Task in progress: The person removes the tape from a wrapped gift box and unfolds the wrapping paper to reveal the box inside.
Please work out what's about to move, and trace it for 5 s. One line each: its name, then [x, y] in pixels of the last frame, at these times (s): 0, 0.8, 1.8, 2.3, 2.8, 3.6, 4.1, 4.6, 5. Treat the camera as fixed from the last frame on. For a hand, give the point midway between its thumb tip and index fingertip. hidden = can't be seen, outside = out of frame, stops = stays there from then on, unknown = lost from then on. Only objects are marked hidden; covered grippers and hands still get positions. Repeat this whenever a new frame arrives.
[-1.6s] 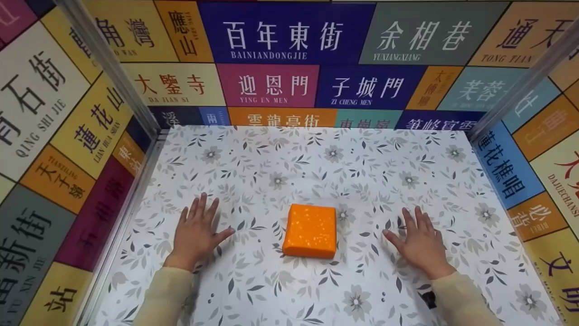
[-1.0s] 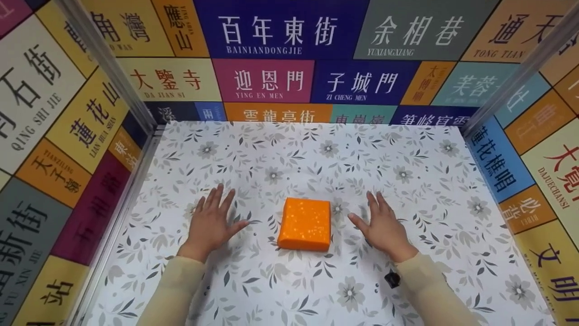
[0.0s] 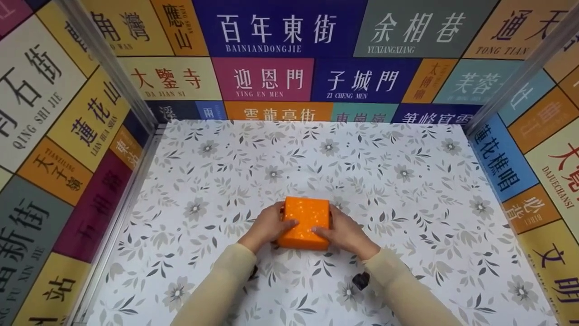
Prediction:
small square gift box: [305, 223] [305, 222] [306, 217] [306, 211] [307, 210] [305, 213] stops
orange wrapping paper: [305, 223] [305, 222] [306, 217] [306, 211] [307, 210] [305, 213] stops
left hand: [298, 207] [296, 207] [295, 199] [294, 193] [295, 208] [302, 214] stops
right hand: [325, 211] [327, 212] [333, 201] [334, 198] [329, 211] [336, 215] [335, 211] [318, 219] [316, 223]

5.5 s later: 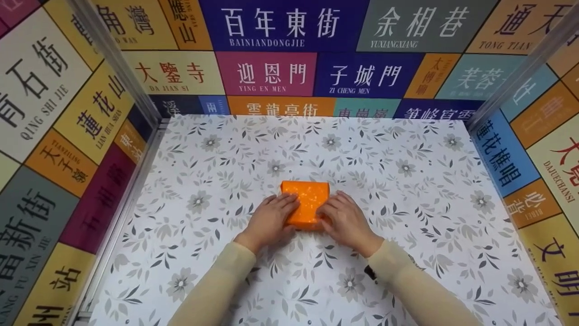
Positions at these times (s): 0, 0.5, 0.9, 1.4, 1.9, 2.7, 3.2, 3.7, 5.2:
right hand: [323, 213] [322, 214] [323, 221] [331, 218] [337, 197] [332, 199] [334, 202] [332, 212] [320, 211]

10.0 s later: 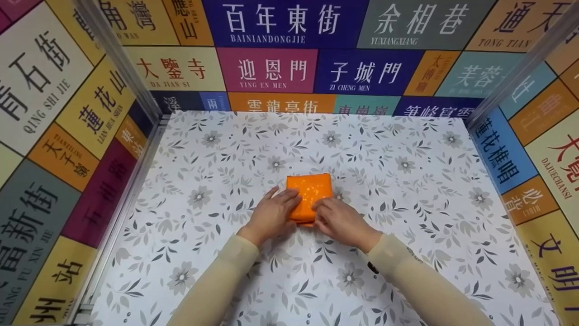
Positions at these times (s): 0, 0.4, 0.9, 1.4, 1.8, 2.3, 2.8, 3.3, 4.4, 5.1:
right hand: [321, 214] [329, 212] [332, 207] [323, 216] [324, 213] [325, 205] [327, 208] [328, 205] [310, 208] [309, 208]

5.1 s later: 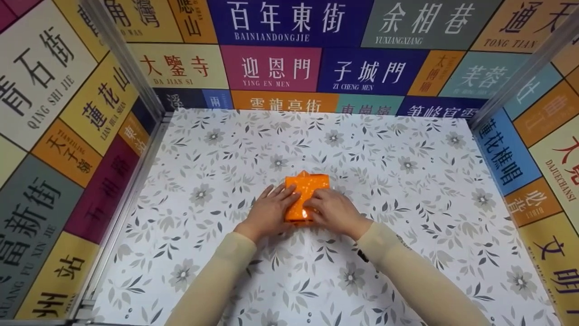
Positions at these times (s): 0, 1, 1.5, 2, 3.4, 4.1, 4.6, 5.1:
left hand: [304, 205] [305, 204] [303, 205] [306, 204] [303, 200] [304, 197] [288, 186] [270, 182]
right hand: [311, 207] [314, 211] [319, 222] [332, 213] [334, 204] stops

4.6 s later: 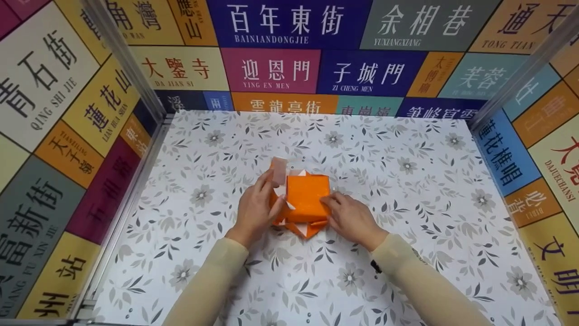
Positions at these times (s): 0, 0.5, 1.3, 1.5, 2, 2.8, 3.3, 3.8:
orange wrapping paper: [301, 201] [297, 200] [282, 201] [280, 201] [279, 205] [283, 207] [293, 209] [304, 210]
left hand: [287, 187] [270, 182] [237, 192] [239, 194] [246, 210] [256, 217] [250, 220] [247, 218]
right hand: [330, 203] [329, 202] [323, 205] [324, 204] [326, 202] [337, 197] [368, 190] [380, 211]

